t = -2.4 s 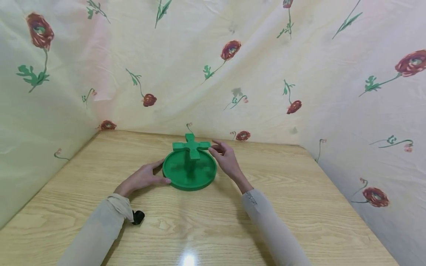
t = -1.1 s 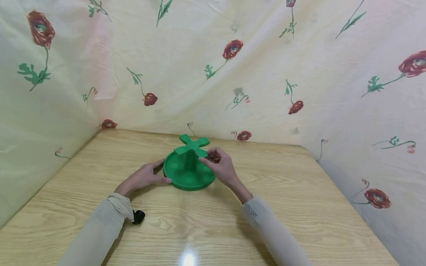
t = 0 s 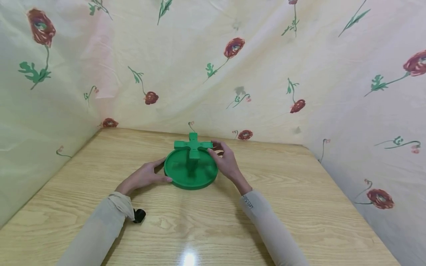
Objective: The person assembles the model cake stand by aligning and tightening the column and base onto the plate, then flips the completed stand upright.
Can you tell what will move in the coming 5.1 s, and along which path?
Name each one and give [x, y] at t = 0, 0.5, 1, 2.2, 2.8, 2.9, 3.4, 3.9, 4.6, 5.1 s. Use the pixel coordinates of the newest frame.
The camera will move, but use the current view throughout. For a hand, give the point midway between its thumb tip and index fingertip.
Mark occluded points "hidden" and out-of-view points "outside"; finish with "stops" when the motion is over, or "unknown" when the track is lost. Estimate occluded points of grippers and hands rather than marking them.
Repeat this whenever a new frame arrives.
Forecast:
right hand: [216, 145] [217, 149] [214, 153] [218, 147] [216, 148] [216, 149] [214, 153] [213, 155] [208, 159] [220, 148]

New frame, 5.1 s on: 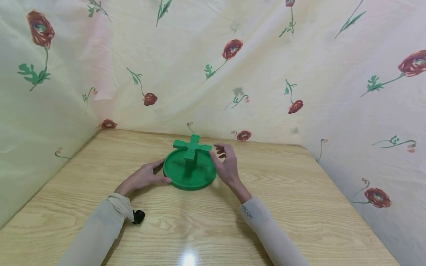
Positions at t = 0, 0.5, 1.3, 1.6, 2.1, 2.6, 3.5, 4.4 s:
green cross-shaped base: [192, 146] [193, 146] [193, 146] [193, 146] [193, 146] [192, 146] [192, 146] [195, 133]
green round plate with column: hidden [190, 171] [190, 171] [190, 171] [190, 171] [190, 170] [190, 170] [196, 162]
right hand: [218, 149] [215, 149] [212, 155] [212, 156] [213, 156] [217, 155] [219, 170] [225, 160]

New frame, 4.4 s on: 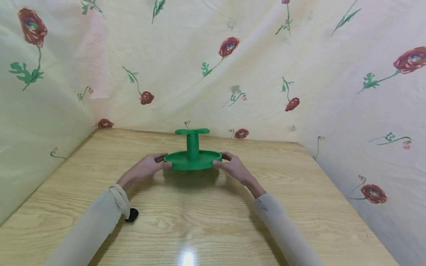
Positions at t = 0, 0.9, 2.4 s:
green cross-shaped base: [192, 132] hidden [203, 186]
green round plate with column: [193, 160] [202, 153] [206, 159]
left hand: [176, 158] [185, 143] [186, 152]
right hand: [222, 158] [234, 146] [236, 154]

